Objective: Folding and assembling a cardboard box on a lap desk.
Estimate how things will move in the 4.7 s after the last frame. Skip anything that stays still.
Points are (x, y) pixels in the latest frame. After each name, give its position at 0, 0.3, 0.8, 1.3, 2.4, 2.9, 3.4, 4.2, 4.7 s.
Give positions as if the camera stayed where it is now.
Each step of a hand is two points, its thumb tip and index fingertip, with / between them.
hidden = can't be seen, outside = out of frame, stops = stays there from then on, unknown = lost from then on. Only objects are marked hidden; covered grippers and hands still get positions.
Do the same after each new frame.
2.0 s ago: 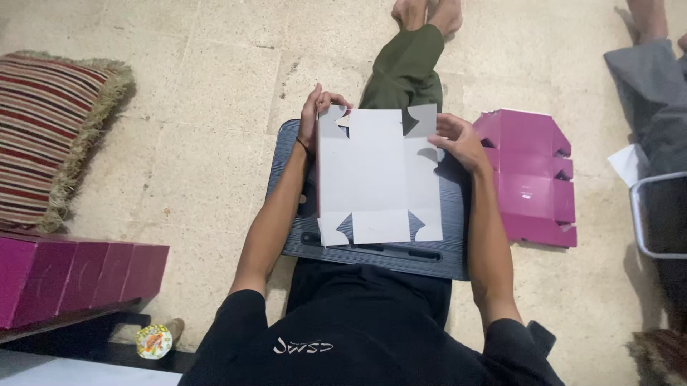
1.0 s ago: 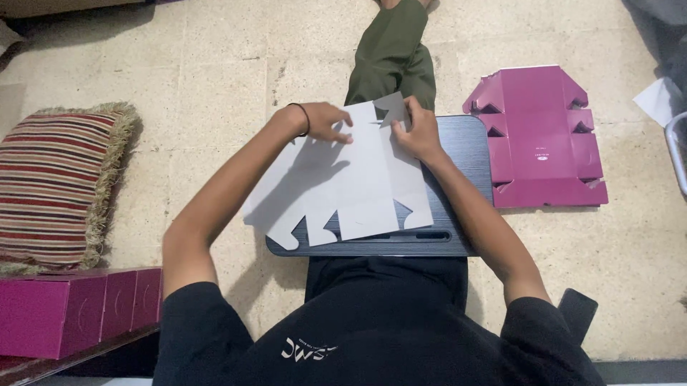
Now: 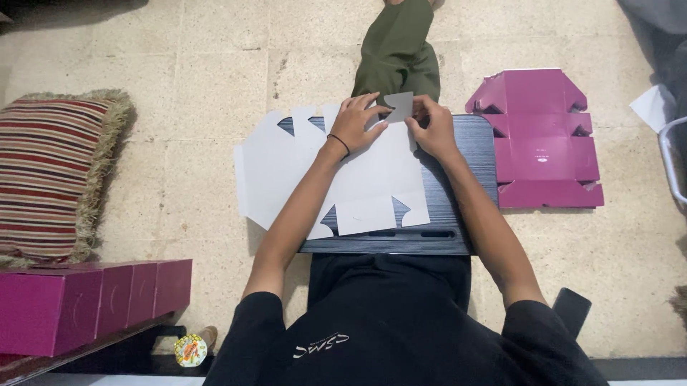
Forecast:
left hand: (387, 124)/(389, 112) (385, 123)/(392, 118) (395, 134)/(394, 123) (392, 126)/(385, 123) (391, 129)/(387, 129) (391, 129)/(386, 126) (391, 128)/(386, 127) (391, 130)/(387, 127) (368, 121)/(360, 91)
right hand: (407, 120)/(407, 104) (420, 117)/(407, 124) (398, 134)/(405, 118) (397, 123)/(410, 129) (397, 129)/(399, 128) (411, 126)/(410, 132) (396, 130)/(401, 130) (395, 129)/(397, 128) (403, 124)/(402, 122)

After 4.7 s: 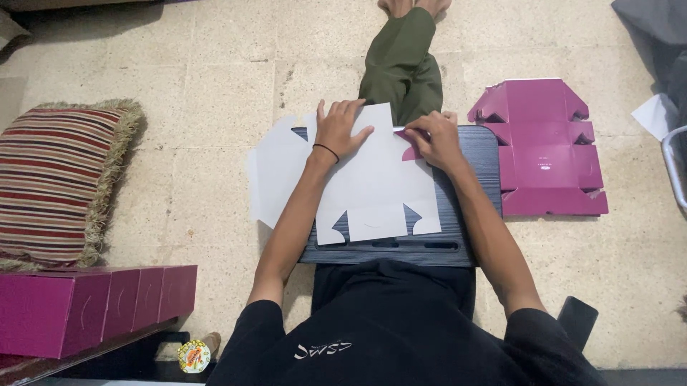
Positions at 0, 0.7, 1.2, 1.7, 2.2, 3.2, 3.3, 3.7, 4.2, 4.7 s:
white and magenta cardboard box blank: (347, 177) (363, 173) (342, 188) stops
left hand: (371, 128)/(363, 100) (371, 128)/(367, 99) (389, 150)/(395, 127) (387, 134)/(384, 122) stops
right hand: (406, 131)/(405, 129) (424, 125)/(425, 124) (394, 140)/(398, 137) (391, 134)/(407, 124) (394, 134)/(406, 125) (410, 125)/(403, 122) (402, 133)/(403, 124) (393, 139)/(408, 129) (406, 128)/(405, 122) (406, 129)/(405, 122)

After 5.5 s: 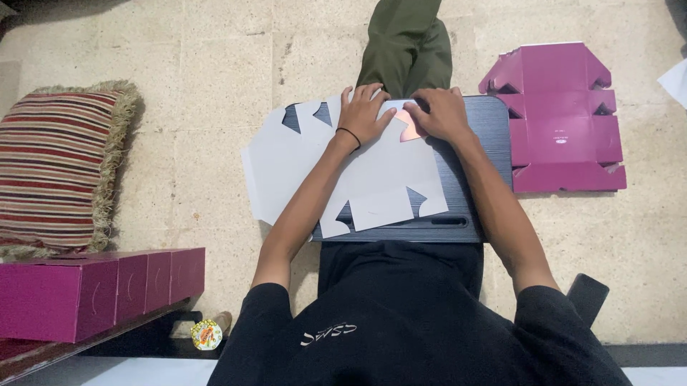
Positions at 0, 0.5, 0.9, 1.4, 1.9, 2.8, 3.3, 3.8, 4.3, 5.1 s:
white and magenta cardboard box blank: (345, 164) (344, 164) (345, 164) (343, 167) (340, 192) (340, 201) (330, 206) (331, 206) (332, 210) (337, 202)
left hand: (394, 109)/(388, 100) (394, 109)/(389, 99) (395, 109)/(388, 99) (394, 112)/(388, 102) (395, 143)/(394, 114) (402, 156)/(414, 123) (399, 156)/(413, 126) (393, 155)/(411, 129) (396, 155)/(409, 130) (405, 155)/(408, 126)
right hand: (405, 105)/(410, 99) (402, 108)/(412, 102) (415, 98)/(414, 102) (404, 107)/(411, 101) (402, 139)/(414, 104) (406, 181)/(402, 151) (404, 176)/(405, 152) (402, 175)/(423, 147) (402, 180)/(399, 156) (402, 177)/(408, 149)

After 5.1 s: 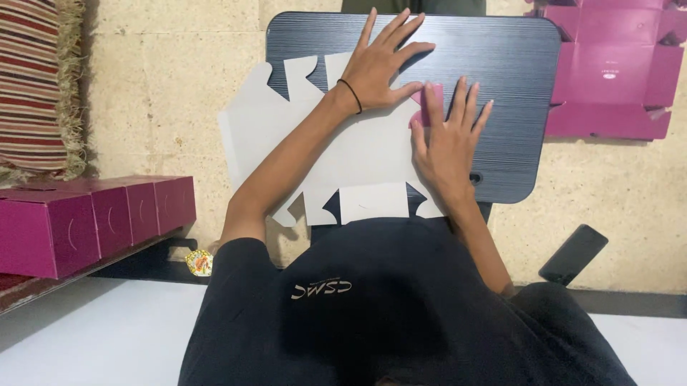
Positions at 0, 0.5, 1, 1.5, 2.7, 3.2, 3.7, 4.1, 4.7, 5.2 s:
white and magenta cardboard box blank: (335, 143) (333, 141) (339, 141) (339, 144) (336, 152) (337, 151) (337, 150) (339, 147) (393, 131) (393, 130)
left hand: (424, 87)/(433, 47) (385, 98)/(415, 42) (368, 110)/(365, 46) (386, 145)/(386, 99) (360, 147)/(355, 118) (360, 144)/(355, 118) (348, 135)/(361, 96) (348, 135)/(348, 100) (390, 149)/(397, 111) (392, 149)/(397, 112)
right hand: (416, 118)/(429, 81) (415, 122)/(442, 82) (416, 120)/(447, 82) (417, 119)/(447, 81) (369, 136)/(368, 93) (371, 133)/(388, 89) (371, 134)/(371, 93) (378, 131)/(395, 88) (429, 112)/(463, 69) (407, 123)/(411, 90)

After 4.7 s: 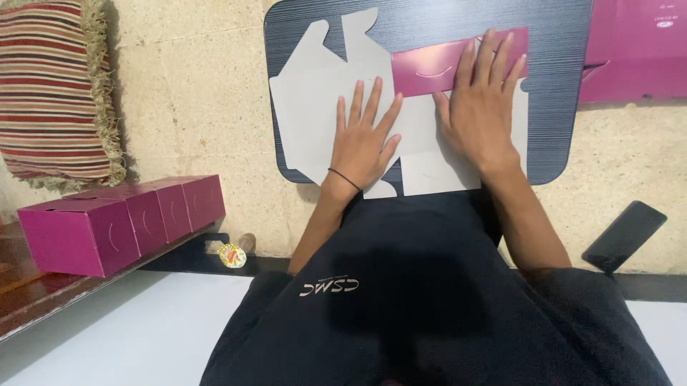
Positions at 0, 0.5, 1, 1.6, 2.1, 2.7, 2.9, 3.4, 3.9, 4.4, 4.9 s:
left hand: (399, 136)/(401, 95) (401, 135)/(402, 95) (402, 137)/(403, 95) (402, 136)/(402, 96) (402, 136)/(402, 95) (401, 136)/(401, 96) (400, 124)/(399, 101) (400, 118)/(403, 99) (404, 114)/(402, 98) (405, 116)/(402, 98) (406, 131)/(395, 87)
right hand: (437, 92)/(471, 39) (414, 106)/(415, 70) (408, 98)/(437, 54) (417, 81)/(448, 43) (413, 91)/(437, 48) (406, 94)/(396, 56) (407, 92)/(397, 52) (409, 92)/(421, 48) (419, 86)/(431, 42) (413, 97)/(434, 49) (410, 121)/(413, 74)

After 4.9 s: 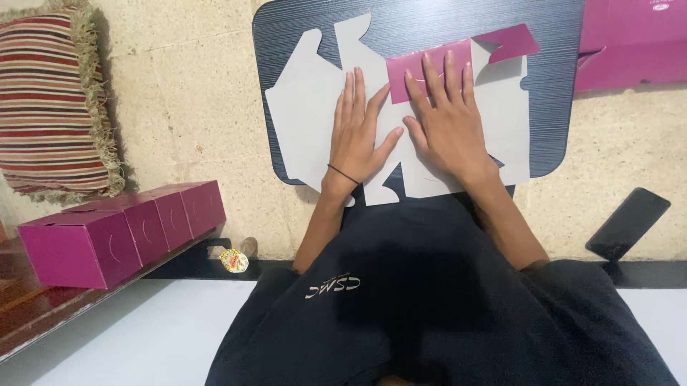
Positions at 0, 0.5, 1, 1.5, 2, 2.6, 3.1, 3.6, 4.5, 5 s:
left hand: (401, 127)/(388, 83) (392, 101)/(362, 63) (371, 96)/(347, 18) (377, 99)/(348, 9) (357, 106)/(361, 93) (375, 102)/(379, 67) (385, 99)/(375, 66) (366, 94)/(366, 68) (357, 88)/(347, 72) (350, 100)/(372, 62)

